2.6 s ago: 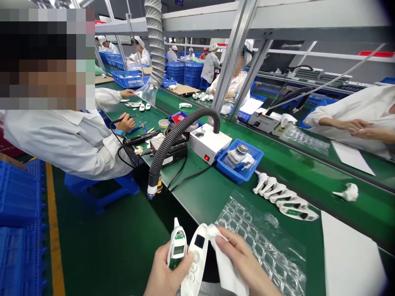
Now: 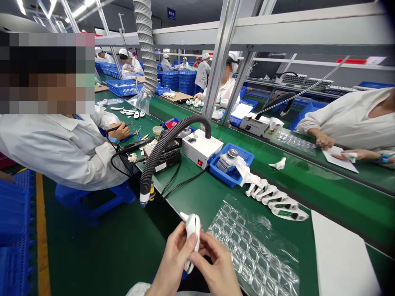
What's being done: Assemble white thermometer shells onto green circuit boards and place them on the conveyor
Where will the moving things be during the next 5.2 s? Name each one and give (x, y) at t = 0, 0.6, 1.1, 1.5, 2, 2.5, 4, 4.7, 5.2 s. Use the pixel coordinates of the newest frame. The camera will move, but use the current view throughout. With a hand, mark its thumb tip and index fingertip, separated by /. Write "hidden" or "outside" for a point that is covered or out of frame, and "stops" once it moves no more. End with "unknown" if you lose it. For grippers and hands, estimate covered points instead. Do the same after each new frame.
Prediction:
thermometer body with green circuit board: (189, 240) (217, 269) outside (314, 283) (342, 273) outside (293, 284) (292, 293) (293, 288)
white thermometer front shell: (195, 238) (222, 271) outside (321, 291) (349, 278) outside (294, 286) (293, 295) (294, 289)
left hand: (196, 232)/(198, 220) (225, 269)/(227, 261) outside/(272, 287) (340, 285)/outside (370, 290)/(359, 291) (331, 269)/outside (291, 257)/outside (285, 260)/outside (284, 255)/outside
right hand: (188, 249)/(188, 234) (231, 256)/(216, 236) outside/(275, 275) outside outside outside (314, 269)/(314, 283) (311, 268)/(291, 259) (303, 261)/(297, 261)

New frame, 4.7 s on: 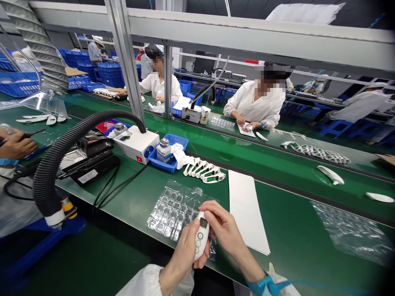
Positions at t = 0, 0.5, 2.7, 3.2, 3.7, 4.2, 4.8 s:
thermometer body with green circuit board: (201, 236) (200, 234) (164, 132) stops
white thermometer front shell: (201, 237) (201, 235) (164, 132) stops
thermometer body with green circuit board: (330, 174) (330, 174) (330, 174) (307, 138) (242, 188) (182, 247) (162, 241)
white thermometer front shell: (380, 197) (380, 197) (380, 197) (320, 143) (246, 168) (209, 220) (173, 264)
right hand: (206, 213)/(198, 213) (200, 210)/(201, 212) (289, 162)/(297, 160) (305, 171)/(308, 172) (257, 196)/(251, 182) (223, 231)/(219, 229) (166, 240)/(162, 237)

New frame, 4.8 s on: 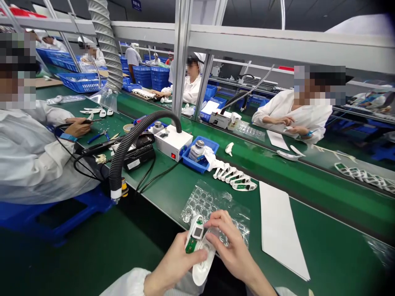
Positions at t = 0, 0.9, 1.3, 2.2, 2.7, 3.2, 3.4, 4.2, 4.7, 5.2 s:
thermometer body with green circuit board: (194, 234) (175, 228) (170, 222) (167, 224) (160, 226) (117, 225) (115, 223) (96, 230) (131, 236) (142, 238)
white thermometer front shell: (204, 258) (188, 238) (182, 230) (179, 231) (170, 231) (158, 231) (138, 230) (101, 225) (150, 240) (162, 243)
left hand: (212, 252)/(204, 244) (189, 234)/(186, 233) (184, 228)/(182, 230) (181, 231)/(178, 233) (176, 229)/(173, 230) (114, 214)/(129, 216) (107, 210)/(121, 213) (92, 216)/(110, 222) (127, 220)/(141, 223) (139, 223)/(152, 221)
right hand: (210, 232)/(206, 229) (220, 193)/(219, 196) (213, 197)/(213, 202) (189, 215)/(192, 221) (172, 225)/(175, 224) (172, 219)/(163, 227) (150, 212)/(144, 225) (116, 208)/(110, 222) (164, 230)/(152, 233) (174, 235)/(162, 236)

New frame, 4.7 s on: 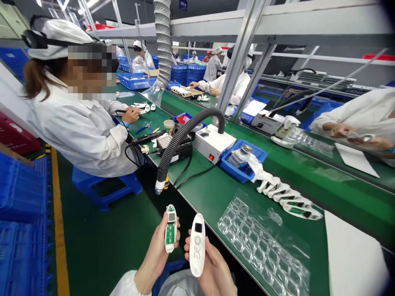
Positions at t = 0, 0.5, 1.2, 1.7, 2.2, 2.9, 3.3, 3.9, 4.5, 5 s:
thermometer body with green circuit board: (170, 229) (190, 238) (223, 252) (291, 291) outside outside outside outside outside outside
white thermometer front shell: (197, 244) (220, 257) (229, 251) (297, 291) outside outside outside outside outside outside
left hand: (168, 212)/(178, 219) (182, 220)/(192, 221) (215, 242)/(212, 231) (252, 272)/(252, 267) outside outside (386, 294)/outside (332, 271)/outside (327, 270)/outside (323, 276)/outside
right hand: (205, 236)/(191, 233) (219, 246)/(204, 242) (210, 257)/(206, 237) (256, 268)/(249, 247) outside outside outside (359, 286)/outside (351, 283)/outside (346, 286)/(333, 267)

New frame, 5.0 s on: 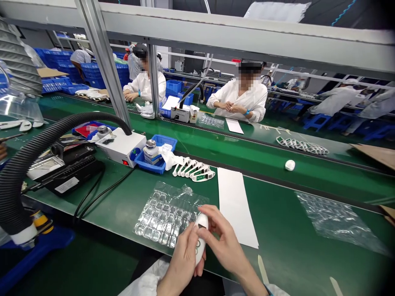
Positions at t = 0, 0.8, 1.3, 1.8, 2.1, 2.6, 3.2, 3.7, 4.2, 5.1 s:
thermometer body with green circuit board: (199, 238) (151, 134) stops
white thermometer front shell: (200, 239) (151, 134) stops
thermometer body with green circuit board: (202, 176) (205, 175) (206, 183) (198, 191) (181, 189) (167, 189) (154, 208) (135, 217) (132, 245) (122, 236)
white thermometer front shell: (289, 164) (289, 164) (289, 164) (289, 164) (289, 164) (289, 164) (243, 149) (178, 169) (62, 275) (25, 271)
left hand: (196, 225)/(203, 240) (207, 181)/(209, 177) (210, 182)/(209, 182) (200, 199)/(203, 194) (184, 191)/(182, 190) (169, 190)/(170, 188) (152, 203)/(157, 201) (142, 206)/(144, 214) (141, 252)/(137, 256) (129, 242)/(124, 247)
right hand: (201, 224)/(199, 214) (235, 153)/(234, 153) (218, 177)/(217, 174) (206, 186)/(208, 191) (202, 189)/(202, 194) (191, 187)/(190, 185) (240, 158)/(239, 158) (202, 172)/(203, 174) (147, 229)/(138, 238) (161, 197)/(162, 202)

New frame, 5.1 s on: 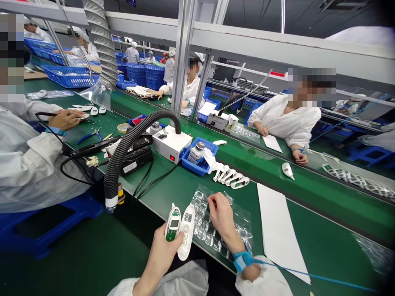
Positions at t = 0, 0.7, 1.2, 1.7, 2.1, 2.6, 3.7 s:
thermometer body with green circuit board: (173, 224) (177, 224) (178, 225) (153, 236) (105, 239) (102, 238) (128, 253)
white thermometer front shell: (186, 232) (198, 228) (201, 227) (153, 247) hidden hidden outside
left hand: (184, 232)/(180, 235) (189, 232)/(185, 234) (189, 232)/(186, 235) (153, 227)/(161, 227) (97, 224)/(111, 228) (96, 224)/(115, 225) (124, 238)/(138, 231)
right hand: (210, 198)/(209, 203) (198, 214)/(200, 223) (196, 219)/(200, 218) (179, 229)/(177, 233) (133, 216)/(127, 227) (120, 215)/(114, 228) (166, 248)/(152, 248)

